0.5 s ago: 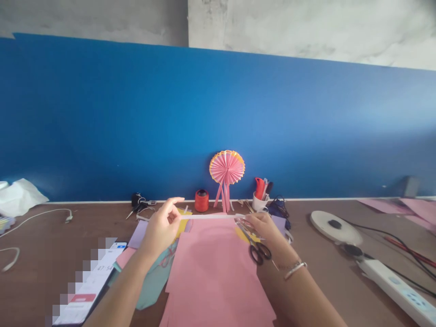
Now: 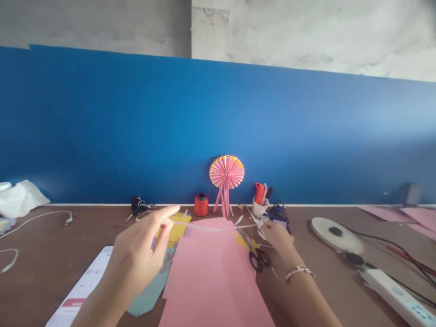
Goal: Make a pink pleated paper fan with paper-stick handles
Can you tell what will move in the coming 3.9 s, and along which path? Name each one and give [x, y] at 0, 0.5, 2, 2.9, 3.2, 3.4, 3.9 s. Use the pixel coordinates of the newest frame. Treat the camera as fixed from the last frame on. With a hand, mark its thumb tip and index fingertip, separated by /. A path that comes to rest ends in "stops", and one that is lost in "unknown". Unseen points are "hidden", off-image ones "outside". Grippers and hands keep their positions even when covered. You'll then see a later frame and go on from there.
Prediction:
white tape strip: [213, 228] [203, 240] [207, 254] stops
left hand: [166, 223]/[176, 207] [177, 242]/[194, 226] [174, 257]/[179, 246] stops
right hand: [264, 227]/[261, 230] [223, 257]/[209, 217] [243, 251]/[235, 245] [238, 250]/[234, 243] stops

